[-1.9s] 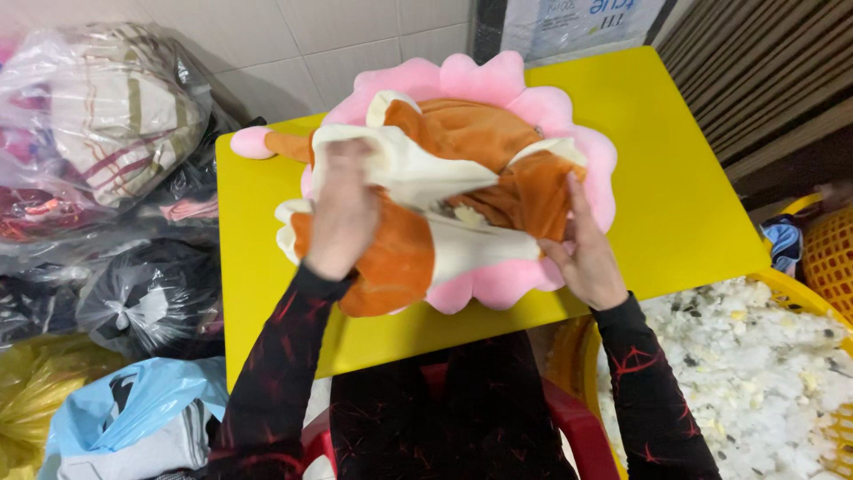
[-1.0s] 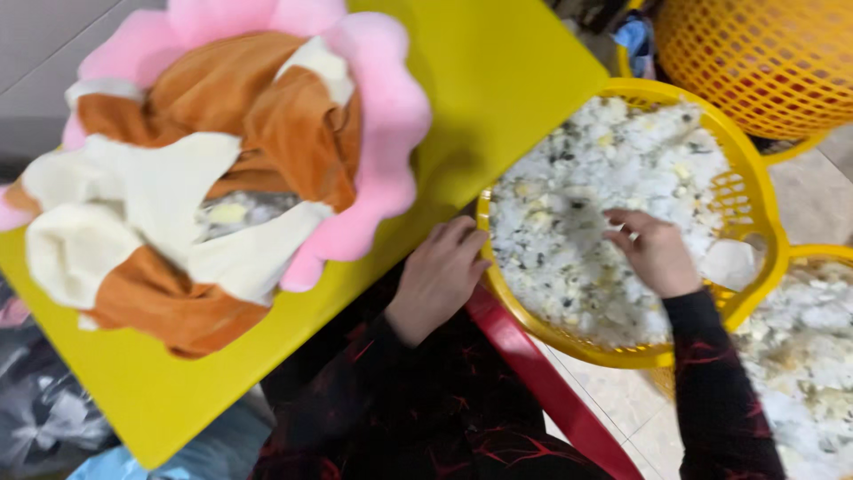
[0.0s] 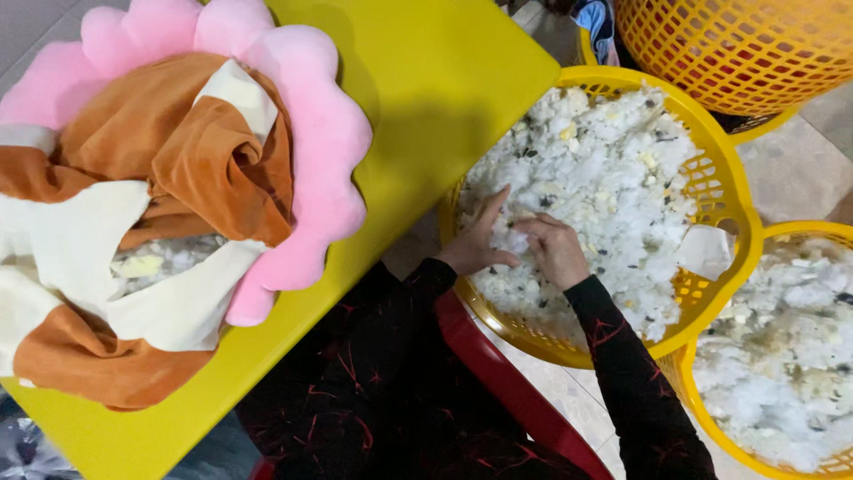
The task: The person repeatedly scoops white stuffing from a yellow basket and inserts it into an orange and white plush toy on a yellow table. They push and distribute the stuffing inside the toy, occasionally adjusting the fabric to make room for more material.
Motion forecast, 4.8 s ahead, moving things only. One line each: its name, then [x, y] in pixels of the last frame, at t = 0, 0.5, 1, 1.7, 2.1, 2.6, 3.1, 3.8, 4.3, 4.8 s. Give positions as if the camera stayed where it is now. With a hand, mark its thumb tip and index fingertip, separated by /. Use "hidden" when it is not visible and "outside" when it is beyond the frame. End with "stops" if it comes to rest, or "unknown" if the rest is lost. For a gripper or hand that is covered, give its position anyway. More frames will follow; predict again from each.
orange and white plush toy with pink mane: [173, 207] [173, 207] [173, 207] [155, 199] [128, 219] [155, 212] [154, 205] stops
clump of white stuffing: [509, 236] [510, 239] [132, 276] [134, 243] hidden hidden hidden hidden hidden hidden
left hand: [519, 261]/[507, 189] [510, 231]/[510, 210] [122, 309]/[58, 255] [147, 295]/[144, 280] [121, 333]/[116, 321] [45, 259]/[24, 246] [6, 269]/outside [292, 242]/[255, 210] [479, 261]/[475, 224] [534, 259]/[521, 188]
right hand: [535, 237]/[520, 222] [517, 255]/[513, 216] [175, 259]/[116, 244] [186, 265]/[150, 251] [140, 301]/[48, 271] [105, 193]/[42, 168] [122, 205]/[69, 175] [486, 163]/[493, 128] [499, 222]/[520, 180] [531, 228]/[533, 212]

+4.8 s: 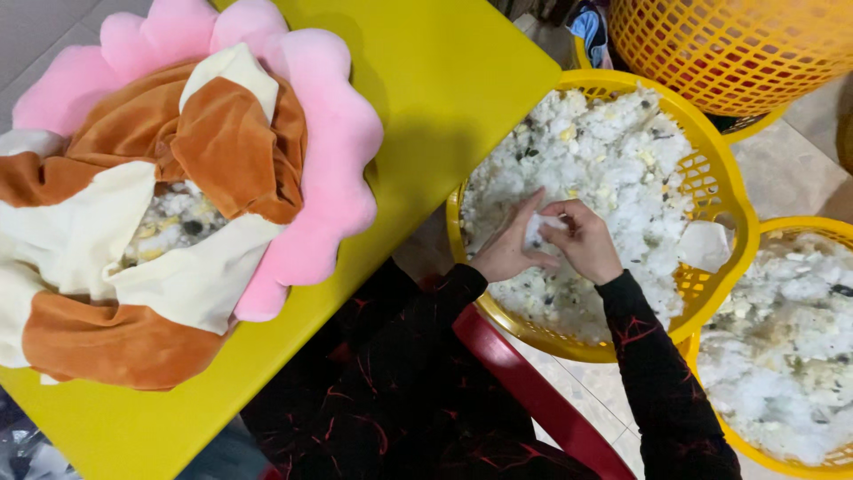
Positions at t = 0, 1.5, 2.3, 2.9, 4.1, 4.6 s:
orange and white plush toy with pink mane: [176, 203] [189, 183] [191, 189] [203, 179] [141, 211] [185, 205]
clump of white stuffing: [540, 231] [165, 238] hidden hidden hidden hidden
left hand: [554, 260]/[541, 191] [152, 261]/[130, 247] [114, 233]/[22, 220] [21, 197]/outside outside outside
right hand: [550, 231]/[551, 215] [211, 233]/[182, 230] [160, 161]/[112, 130] [135, 147]/[115, 110] [121, 133]/[133, 130] [233, 182]/[228, 160]

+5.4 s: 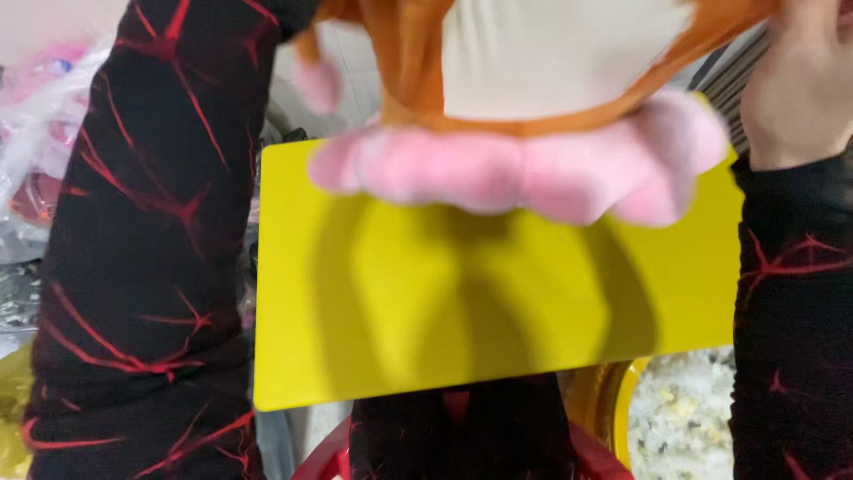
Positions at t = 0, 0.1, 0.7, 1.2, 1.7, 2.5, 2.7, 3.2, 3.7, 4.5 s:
orange and white plush toy with pink mane: [520, 93] [529, 85] [498, 177] [517, 180] [523, 175] [511, 161] [518, 150] [508, 158] [497, 167] [516, 90]
left hand: [377, 86]/[369, 60] [379, 90]/[369, 61] [438, 260]/[408, 211] [455, 228]/[422, 181] [479, 91]/[442, 37] [451, 82]/outside [445, 93]/outside [434, 127]/[457, 29] [431, 194]/[383, 114] [380, 22]/outside
right hand: [730, 15]/[727, 21] [747, 26]/[747, 36] [584, 229]/[589, 199] [603, 170]/[602, 146] [646, 114]/[681, 79] [612, 100]/[647, 62] [526, 151]/[547, 86] [506, 148]/[489, 27] [562, 174]/[611, 60] [717, 83]/[736, 50]

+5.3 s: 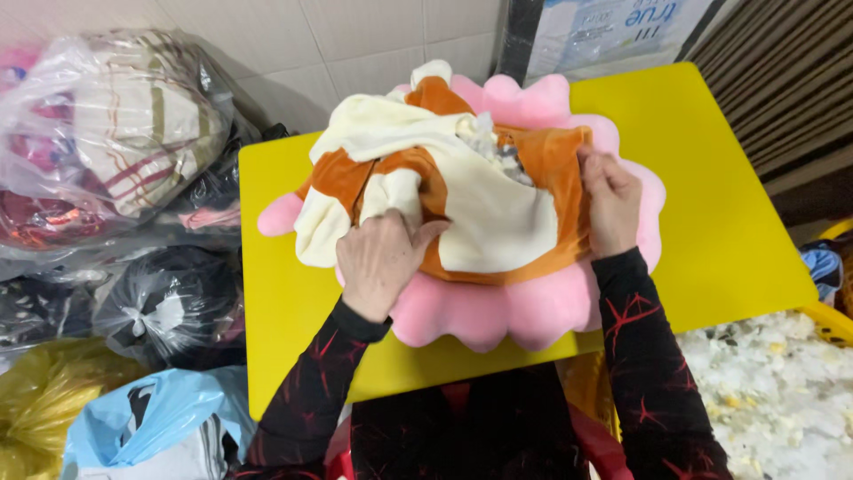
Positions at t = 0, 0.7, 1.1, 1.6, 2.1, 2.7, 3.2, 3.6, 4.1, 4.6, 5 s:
orange and white plush toy with pink mane: [480, 211] [484, 217] [480, 215] [451, 194] [430, 85] [446, 229] [446, 223] [433, 203] [433, 168] [429, 117] [405, 267]
left hand: [436, 214]/[399, 214] [447, 177]/[439, 177] [402, 192]/[399, 193] [365, 125]/[356, 121] outside [391, 150]/[383, 138] [427, 171]/[404, 164] [368, 104]/[353, 111] [278, 92]/[266, 106] [253, 5]/outside [323, 229]/[307, 230]
right hand: [585, 162]/[576, 155] [589, 188]/[625, 148] [541, 167]/[538, 158] [640, 72]/[637, 57] outside [524, 134]/[538, 114] [566, 197]/[584, 227] [523, 176]/[526, 181] [545, 103]/[539, 82] [627, 33]/[610, 12] [517, 237]/[505, 219]

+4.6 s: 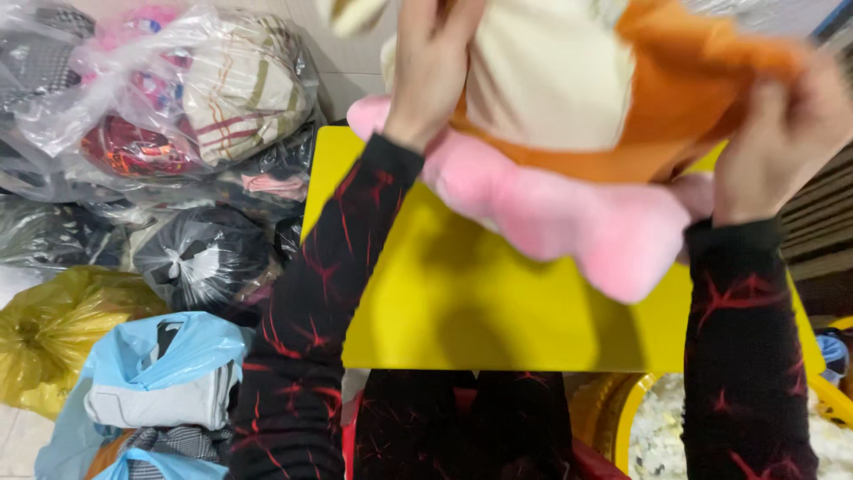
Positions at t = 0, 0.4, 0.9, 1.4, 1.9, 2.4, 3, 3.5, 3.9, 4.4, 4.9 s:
orange and white plush toy with pink mane: [566, 127] [505, 251] [496, 243] [498, 198] [496, 216] [509, 242] [624, 167] [636, 177] [630, 242] [648, 271] [648, 283]
left hand: [467, 11]/outside [454, 201]/[440, 199] [433, 216]/[413, 216] [438, 140]/[419, 131] [443, 156]/[430, 156] [471, 162]/[461, 118] [477, 34]/outside [510, 69]/[491, 8] [536, 207]/[540, 163] [589, 189]/[584, 191] [596, 205]/[587, 201]
right hand: [748, 91]/[740, 72] [603, 248]/[595, 230] [560, 209]/[558, 199] [624, 131]/[630, 125] [566, 165]/[586, 132] [522, 303]/[536, 298] [761, 169]/[771, 170] [798, 96]/[810, 91] [727, 170]/[733, 154] [727, 246]/[743, 221] [701, 259]/[696, 233]

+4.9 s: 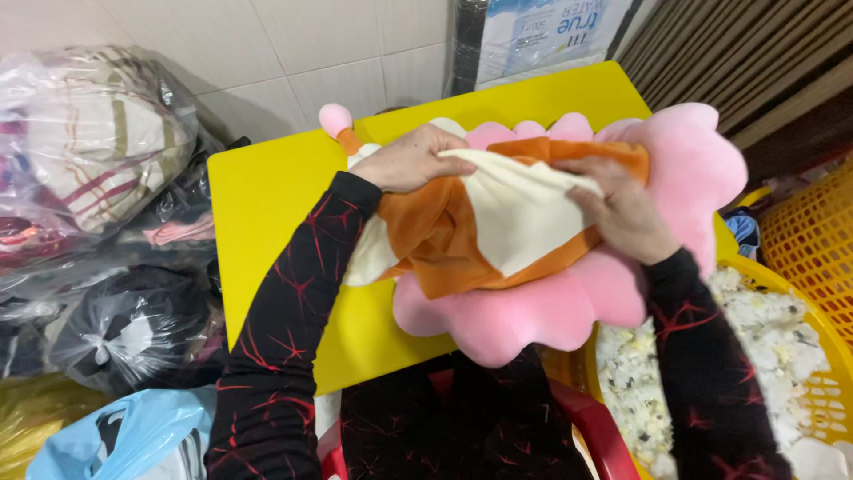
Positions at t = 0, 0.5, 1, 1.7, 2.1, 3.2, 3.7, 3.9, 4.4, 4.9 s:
orange and white plush toy with pink mane: [540, 227] [574, 170] [546, 196] [508, 188] [510, 197] [461, 225] [461, 236] [460, 247] [446, 243] [443, 237]
left hand: [473, 168]/[467, 166] [476, 143]/[467, 129] [503, 190]/[489, 182] [475, 237]/[463, 216] [441, 219]/[447, 204] [387, 199]/[369, 182] [377, 224]/[368, 234] [385, 197]/[375, 206] [363, 185]/[349, 199] [327, 174]/[309, 184]
right hand: [577, 191]/[567, 168] [643, 105]/[630, 82] [571, 206]/[617, 178] [595, 176]/[589, 160] [590, 197]/[585, 184] [507, 252]/[511, 231] [531, 237]/[532, 236] [496, 178]/[488, 159] [493, 189]/[485, 182] [506, 166]/[512, 164]

